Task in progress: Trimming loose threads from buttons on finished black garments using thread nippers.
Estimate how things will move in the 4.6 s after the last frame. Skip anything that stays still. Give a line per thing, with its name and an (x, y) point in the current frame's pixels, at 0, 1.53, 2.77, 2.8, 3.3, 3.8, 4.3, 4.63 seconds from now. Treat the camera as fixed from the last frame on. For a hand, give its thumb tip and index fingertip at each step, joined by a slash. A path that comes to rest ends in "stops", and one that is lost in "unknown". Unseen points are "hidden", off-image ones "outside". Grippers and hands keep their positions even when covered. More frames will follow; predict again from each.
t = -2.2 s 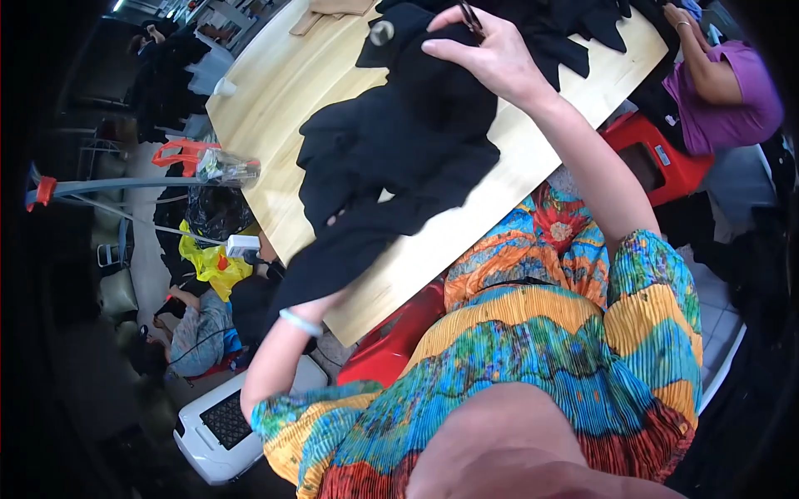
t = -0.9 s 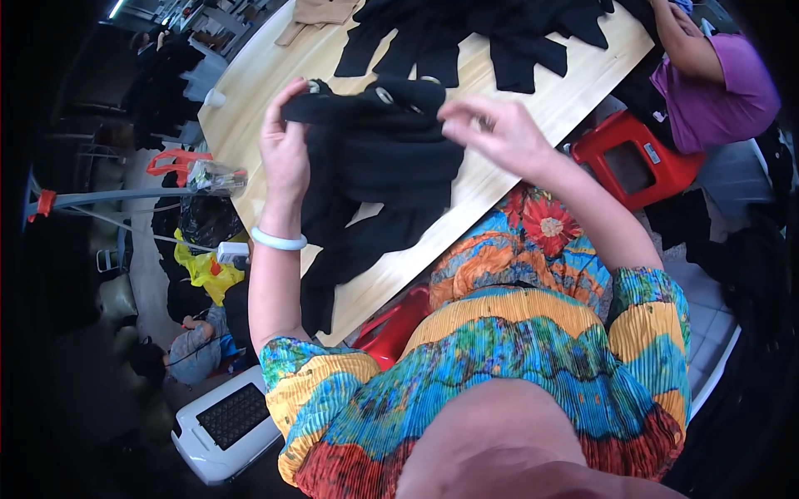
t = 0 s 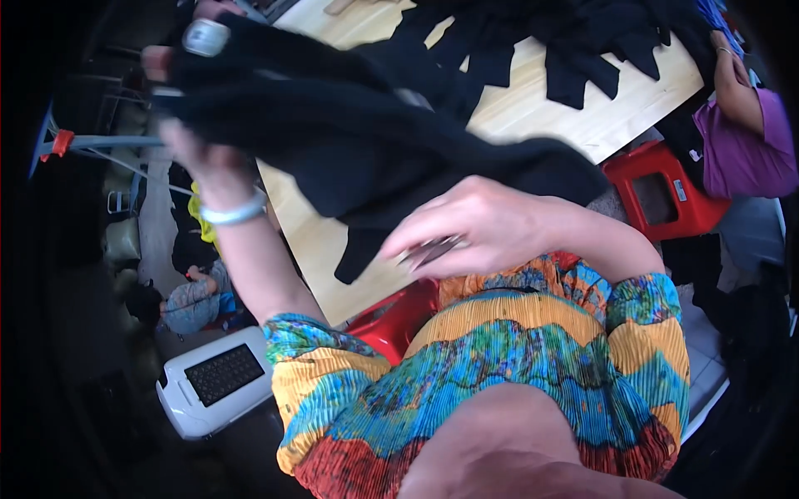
black buttoned cardigan: (362, 143) (363, 161) (410, 155) (410, 154) (401, 149) (409, 150) (410, 154) (416, 151)
thread nippers: (431, 251) hidden (484, 122) (484, 119) (471, 128) (483, 134) (493, 144) (476, 167)
left hand: (167, 88)/(170, 45) (373, 128)/(339, 112) (415, 178)/(410, 142) (413, 178)/(405, 143) (432, 176)/(420, 168) (398, 173)/(400, 163) (413, 195)/(422, 171) (418, 184)/(429, 169)
right hand: (423, 268)/(397, 253) (244, 11)/(271, 9) (462, 145)/(457, 145) (462, 143)/(456, 143) (448, 150)/(438, 152) (459, 158)/(449, 158) (463, 175)/(450, 155) (456, 178)/(443, 163)

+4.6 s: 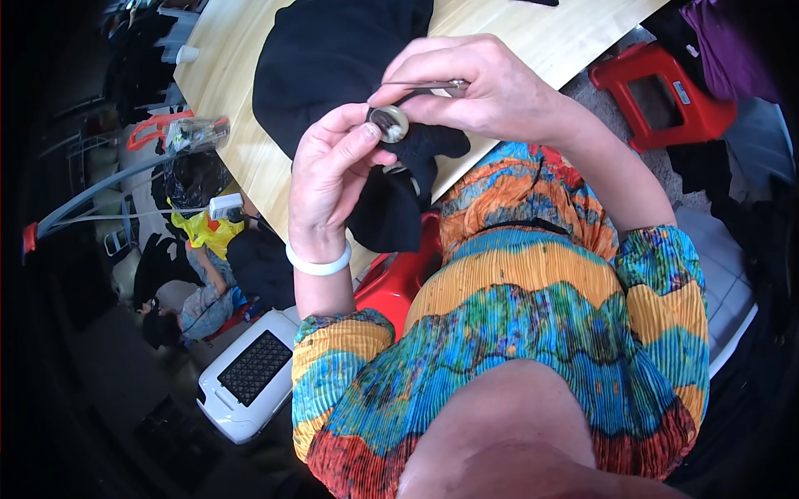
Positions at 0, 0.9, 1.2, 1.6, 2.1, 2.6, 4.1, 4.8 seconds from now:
black buttoned cardigan: (350, 87) (359, 68) (358, 76) (362, 74) (361, 81) (356, 91) (361, 86) (381, 98)
thread nippers: (431, 87) (441, 54) (451, 53) (473, 60) (446, 86) (438, 81) (501, 60) (424, 32)
left hand: (364, 126)/(375, 105) (414, 101)/(402, 72) (438, 107)/(432, 78) (397, 112)/(388, 73) (402, 117)/(409, 89) (392, 132)/(399, 108) (365, 143)/(322, 78) (387, 16)/outside
right hand: (408, 108)/(387, 92) (428, 63)/(426, 54) (423, 68)/(419, 58) (450, 85)/(426, 68) (434, 93)/(432, 79) (415, 89)/(408, 74) (455, 94)/(440, 63) (451, 6)/outside

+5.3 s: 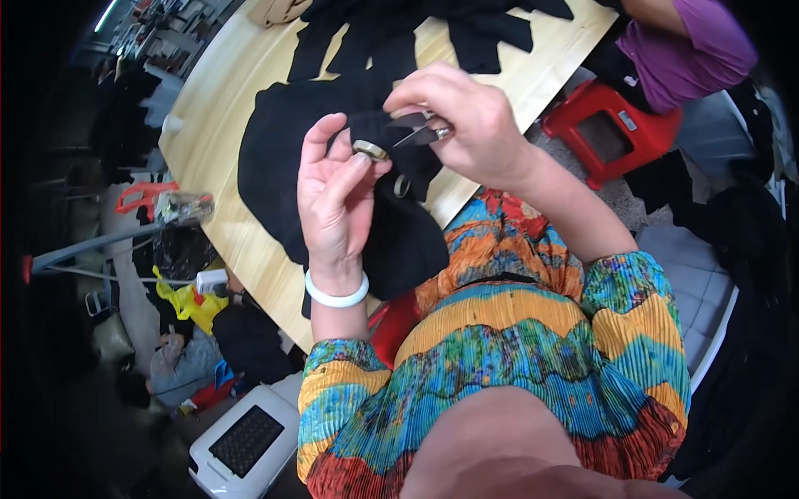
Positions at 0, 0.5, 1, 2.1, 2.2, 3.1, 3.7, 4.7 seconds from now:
black buttoned cardigan: (350, 162) (341, 166) (349, 162) (367, 172) (371, 158) (356, 164) (359, 149) (359, 159)
thread nippers: (421, 130) (428, 154) (422, 156) (438, 101) (436, 70) (455, 59) (430, 147) (436, 111)
left hand: (362, 159)/(340, 114) (357, 170)/(329, 126) (359, 174)/(330, 125) (347, 128)/(349, 105) (369, 148)/(367, 128) (368, 163)/(376, 142) (375, 164)/(377, 142) (336, 181)/(350, 160)
right hand: (423, 111)/(406, 99) (425, 172)/(429, 137) (421, 177)/(427, 147) (407, 129)/(399, 74) (408, 100)/(404, 61) (444, 71)/(456, 37) (431, 158)/(440, 140) (435, 135)/(439, 112)

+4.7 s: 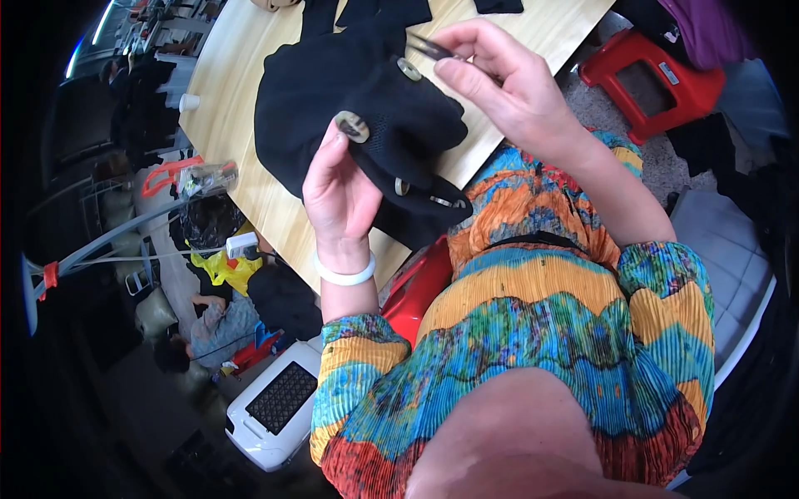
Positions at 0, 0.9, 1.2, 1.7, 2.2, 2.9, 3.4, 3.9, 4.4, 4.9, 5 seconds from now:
black buttoned cardigan: (356, 112) (351, 127) (343, 120) (328, 100) (336, 116) (337, 122) (350, 119) (341, 117) (344, 115) (351, 115) (351, 117)
thread nippers: (434, 50) (422, 67) (403, 23) outside (391, 3) (414, 105) (467, 24) (429, 150) (426, 144) (430, 68) (428, 91)
left hand: (334, 139)/(346, 115) (346, 96)/(370, 80) (393, 147)/(368, 131) (366, 144)/(329, 94) (349, 150)/(360, 114) (358, 124)/(372, 107) (358, 142)/(371, 110) (344, 148)/(349, 114) (354, 161)/(358, 126) (327, 153)/(357, 108) (322, 144)/(358, 101)
right hand: (435, 76)/(440, 51) (396, 99)/(388, 67) (357, 52)/(357, 25) outside (338, 28)/(336, 3) (405, 114)/(380, 76) (423, 38)/outside (433, 164)/(437, 144) (427, 159)/(432, 139) (414, 95)/(413, 62) (408, 114)/(401, 65)

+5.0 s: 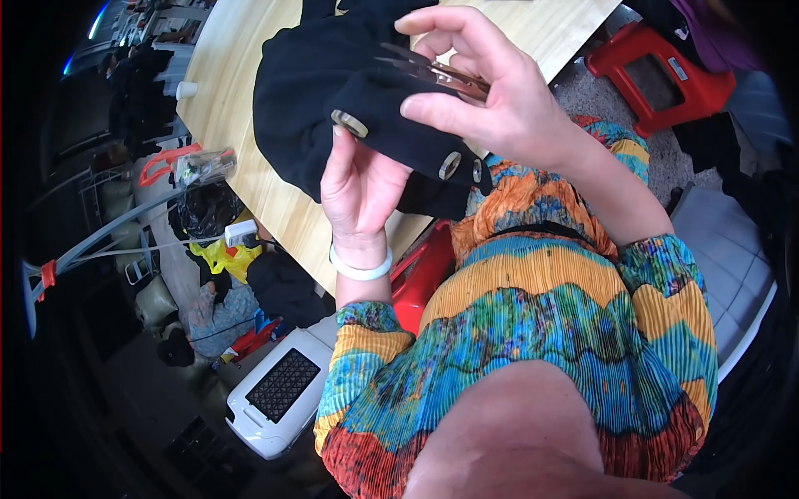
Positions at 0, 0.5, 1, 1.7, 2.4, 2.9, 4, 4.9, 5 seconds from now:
thread nippers: (439, 75) (418, 46) (399, 24) (418, 99) (445, 142) (430, 139) (411, 48) (455, 83) (434, 101)
left hand: (325, 128)/(363, 84) (304, 69)/(334, 49) (348, 103)/(356, 92) (362, 104)/(375, 92) (348, 133)/(342, 96) (359, 145)/(359, 104) (290, 58)/(323, 34) (348, 128)/(361, 120) (358, 124)/(377, 119)
right hand: (418, 98)/(411, 47) (405, 36)/(397, 20) (374, 67)/(379, 38) (420, 93)/(401, 74) (450, 159)/(446, 133) (436, 152)/(431, 139) (403, 75)/(393, 40) (428, 115)/(404, 76) (421, 122)/(394, 88)

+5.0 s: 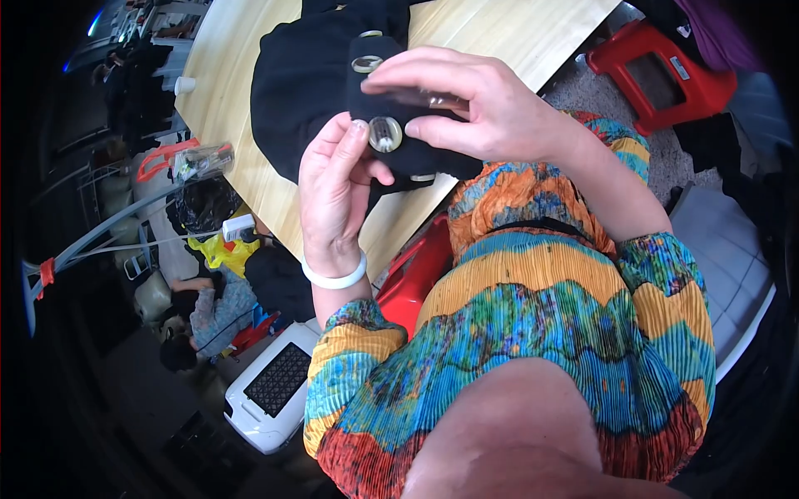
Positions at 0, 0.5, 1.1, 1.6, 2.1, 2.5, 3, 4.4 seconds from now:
thread nippers: (427, 99) (429, 84) (423, 138) (421, 138) (436, 48) (473, 21) (490, 57) (473, 46)
left hand: (352, 122)/(371, 116) (361, 140)/(370, 107) (345, 158)/(339, 112) (356, 154)/(345, 115) (352, 152)/(354, 112) (356, 137)/(372, 100) (344, 102)/(350, 96) (340, 125)/(361, 105)
right hand: (415, 120)/(387, 85) (434, 82)/(425, 65) (423, 159)/(428, 139) (420, 155)/(428, 139) (433, 94)/(424, 63) (439, 37)/(430, 14) (464, 76)/(459, 55) (445, 67)/(434, 51)

